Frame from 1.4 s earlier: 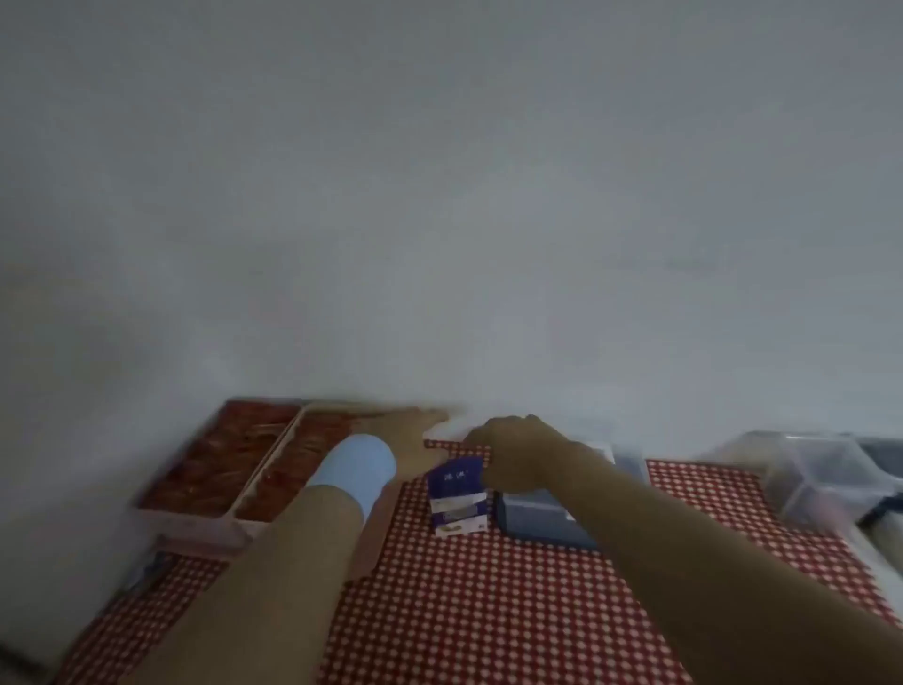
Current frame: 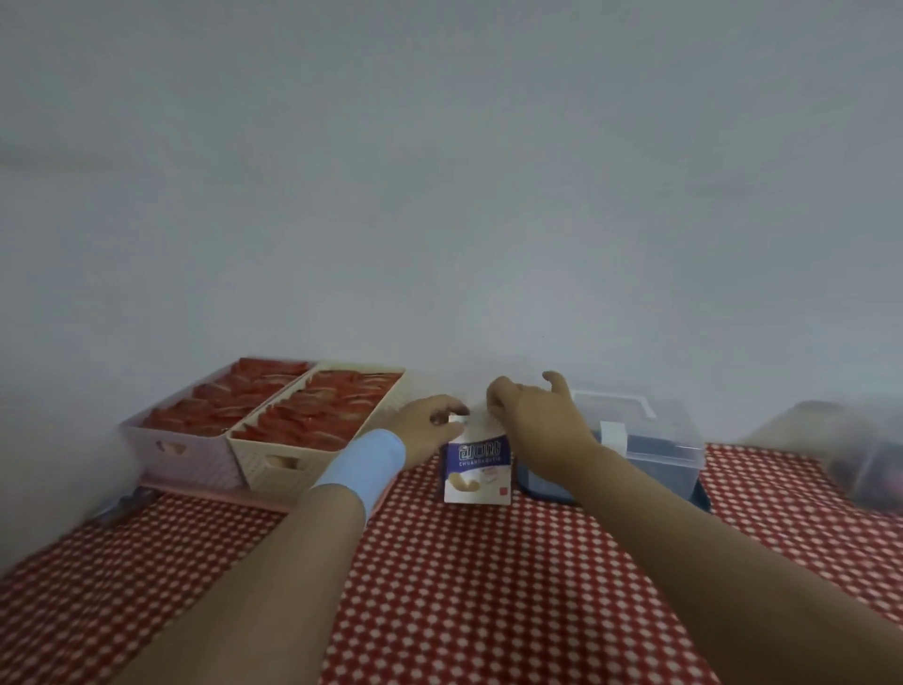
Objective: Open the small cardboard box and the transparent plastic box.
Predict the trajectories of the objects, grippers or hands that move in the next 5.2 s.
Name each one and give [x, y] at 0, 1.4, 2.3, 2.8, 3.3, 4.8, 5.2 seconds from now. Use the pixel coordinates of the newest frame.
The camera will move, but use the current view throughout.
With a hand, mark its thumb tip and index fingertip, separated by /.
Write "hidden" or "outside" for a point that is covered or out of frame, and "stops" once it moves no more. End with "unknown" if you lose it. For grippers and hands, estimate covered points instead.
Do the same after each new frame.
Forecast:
small blue and white cardboard box: [477, 463] [463, 487] [461, 487] [467, 483] [459, 474] [464, 458] [464, 458]
transparent plastic box with hinged lid: [615, 449] [615, 449] [615, 449] [615, 449] [615, 449] [614, 433] [613, 431]
left hand: [463, 425]/[473, 413] [442, 426]/[452, 426] [450, 430]/[460, 429] [462, 470]/[450, 408] [505, 398]/[501, 356] [585, 342]/[576, 324] [574, 357]/[568, 332]
right hand: [507, 416]/[498, 404] [456, 409]/[467, 386] [514, 427]/[491, 403] [501, 438]/[495, 429] [564, 385]/[542, 374] [669, 343]/[699, 324] [670, 366]/[689, 322]

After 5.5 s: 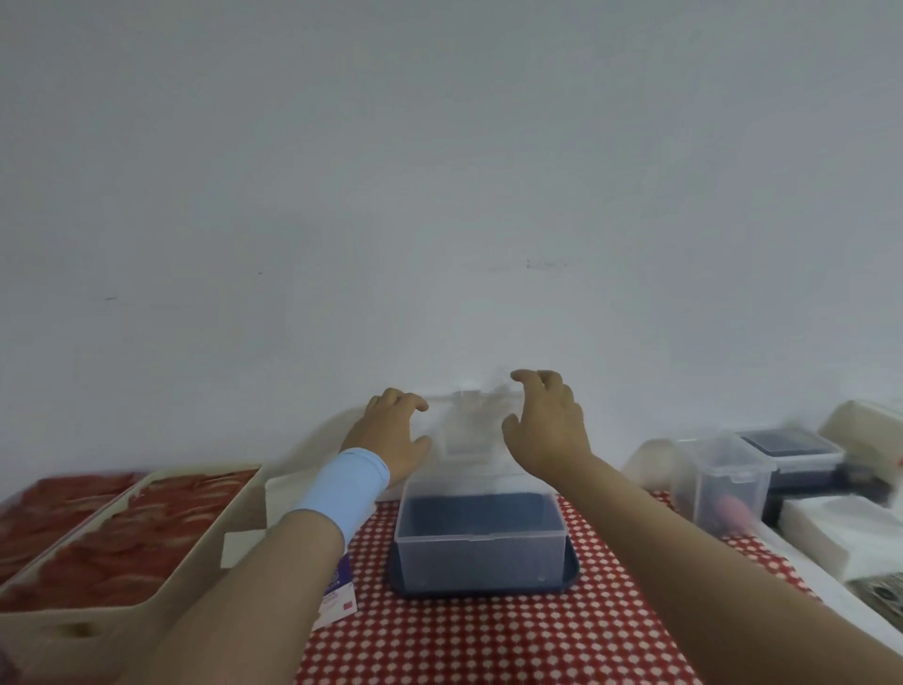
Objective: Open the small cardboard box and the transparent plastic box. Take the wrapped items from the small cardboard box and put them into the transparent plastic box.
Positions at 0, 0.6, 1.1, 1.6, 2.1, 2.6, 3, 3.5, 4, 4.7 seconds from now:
small blue and white cardboard box: [322, 576] [314, 582] [334, 559] [332, 558] [332, 558] [332, 558] [333, 556] [318, 554] [306, 544] [306, 544]
bunch of white wrapped bandages: hidden hidden hidden hidden [342, 502] [349, 483] [373, 449] [374, 469] [393, 486] [386, 468]
left hand: [425, 431]/[425, 403] [300, 591]/[299, 501] [335, 509]/[325, 457] [326, 492]/[345, 487] [339, 492]/[337, 490] [349, 484]/[343, 472] [373, 520]/[369, 464] [345, 473]/[346, 454] [395, 457]/[423, 462] [384, 443]/[412, 446]
right hand: [517, 416]/[517, 372] [347, 510]/[331, 499] [350, 494]/[344, 491] [350, 489]/[351, 497] [351, 481]/[348, 478] [362, 465]/[357, 465] [394, 430]/[382, 431] [393, 447]/[381, 447] [407, 459]/[393, 449] [369, 510]/[394, 478]

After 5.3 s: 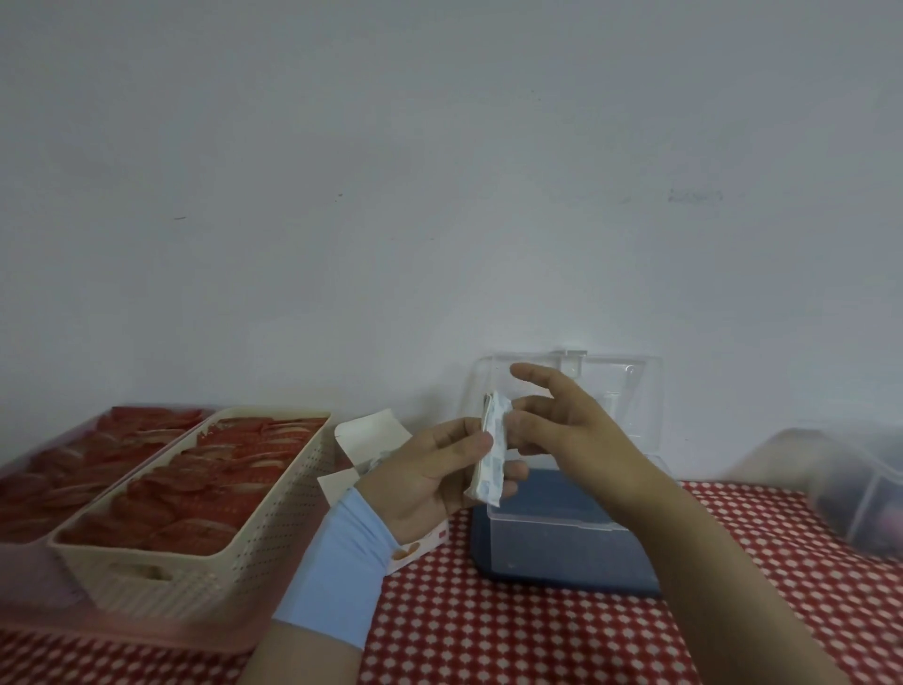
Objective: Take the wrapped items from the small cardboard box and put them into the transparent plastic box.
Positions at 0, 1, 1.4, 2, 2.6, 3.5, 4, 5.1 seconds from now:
bunch of white wrapped bandages: [491, 449] [519, 445] [527, 508] [509, 537] stops
bunch of blue and white wrapped bandages: hidden hidden hidden hidden hidden hidden [429, 423] [366, 406]
left hand: [492, 433]/[510, 432] [515, 452]/[505, 444] [478, 505]/[479, 507] [484, 507]/[482, 488] [455, 430]/[465, 446] [408, 434]/[409, 412] [412, 432]/[414, 434] [358, 407]/[365, 405]
right hand: [505, 415]/[503, 375] [525, 449]/[522, 451] [535, 506]/[536, 510] [523, 512]/[535, 520] [531, 451]/[532, 465] [423, 438]/[416, 442] [447, 392]/[434, 395] [406, 436]/[402, 439]

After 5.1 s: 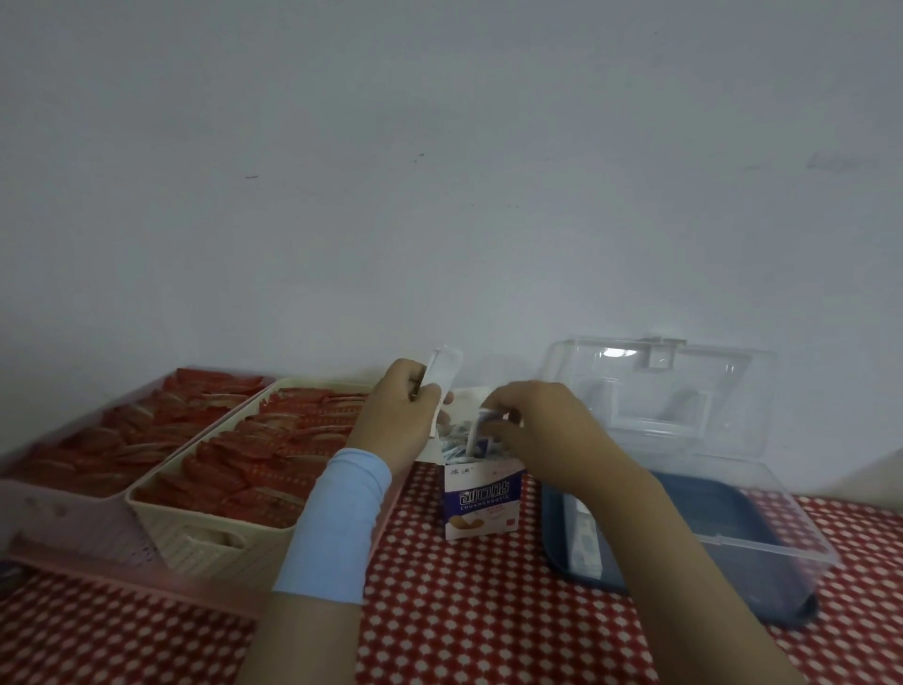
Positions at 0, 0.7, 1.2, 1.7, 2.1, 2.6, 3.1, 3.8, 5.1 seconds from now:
bunch of blue and white wrapped bandages: [439, 384] [489, 406] [472, 396] [473, 406] [550, 439] [622, 448] [626, 536] [612, 545] [612, 545]
left hand: [430, 384]/[438, 383] [477, 388]/[493, 406] [469, 375]/[493, 377] [475, 381]/[500, 383] [554, 414]/[559, 419] [605, 444]/[598, 447] [577, 484]/[570, 501] [586, 472]/[582, 483] [469, 420]/[471, 413]
right hand: [481, 419]/[476, 422] [495, 393]/[492, 339] [456, 452]/[485, 395] [477, 391]/[482, 363] [563, 410]/[558, 413] [638, 430]/[629, 438] [628, 528]/[642, 539] [658, 509]/[661, 518] [489, 400]/[487, 410]

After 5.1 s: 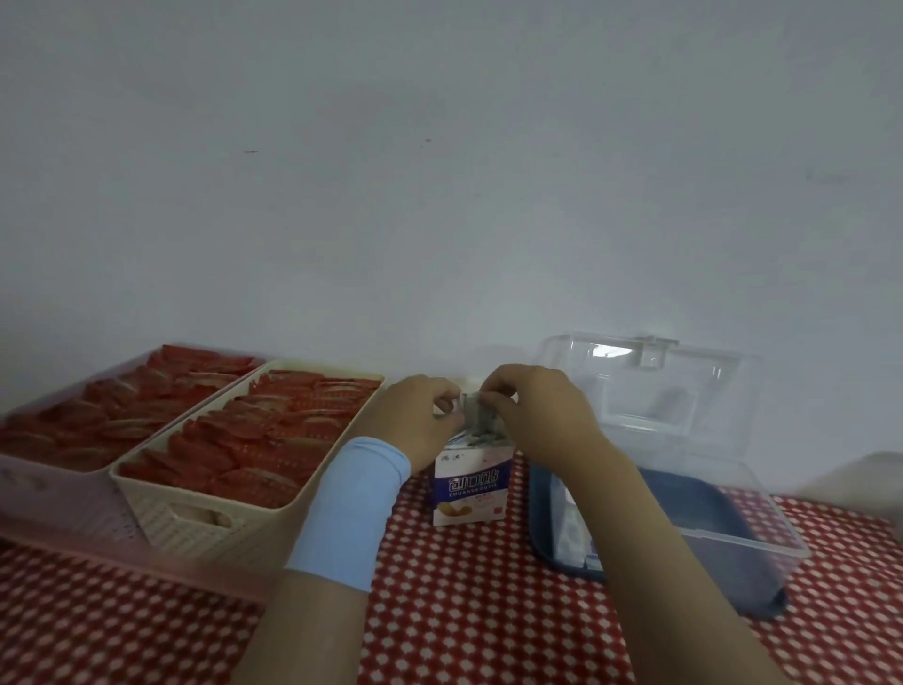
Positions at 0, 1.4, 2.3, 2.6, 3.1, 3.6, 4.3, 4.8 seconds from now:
bunch of blue and white wrapped bandages: [477, 419] [526, 431] [526, 411] [529, 421] [551, 433] [564, 431] [634, 530] [630, 544]
left hand: [462, 410]/[464, 403] [532, 406]/[555, 414] [527, 381]/[546, 388] [535, 385]/[554, 393] [560, 439]/[553, 423] [564, 437]/[569, 421] [632, 546]/[580, 534] [619, 552]/[572, 539]
right hand: [484, 390]/[481, 400] [540, 393]/[532, 397] [514, 478]/[544, 427] [526, 418]/[539, 403] [571, 408]/[565, 408] [574, 420]/[566, 423] [646, 519]/[653, 527] [640, 533]/[646, 542]

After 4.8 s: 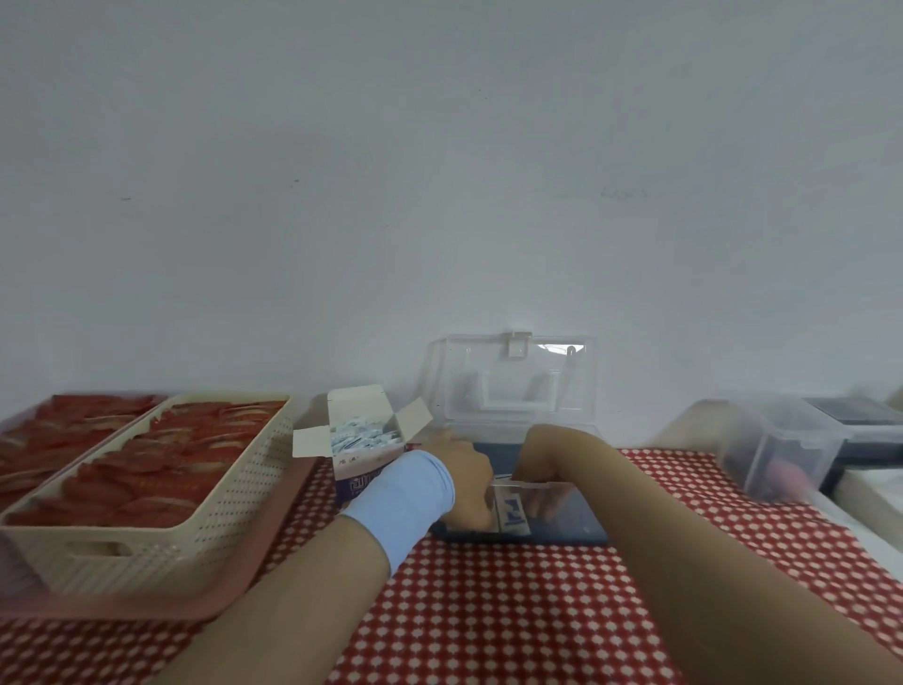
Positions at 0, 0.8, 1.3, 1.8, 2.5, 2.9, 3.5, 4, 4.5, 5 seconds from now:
bunch of white wrapped bandages: hidden hidden hidden [374, 424] [360, 394] [350, 412] [329, 390] [353, 398] [364, 399] [360, 391]
left hand: [495, 514]/[457, 510] [344, 411]/[360, 412] [344, 439]/[352, 410] [369, 417]/[371, 421] [361, 386]/[363, 395] [351, 398]/[371, 404] [343, 386]/[331, 382] [357, 386]/[368, 390] [365, 380]/[387, 382] [364, 380]/[384, 376]
right hand: [517, 497]/[523, 503] [402, 392]/[387, 397] [382, 423]/[374, 426] [379, 398]/[374, 403] [376, 372]/[366, 375] [366, 383]/[347, 369] [384, 404]/[383, 407] [388, 365]/[383, 372] [369, 380]/[369, 355] [333, 455]/[366, 401]

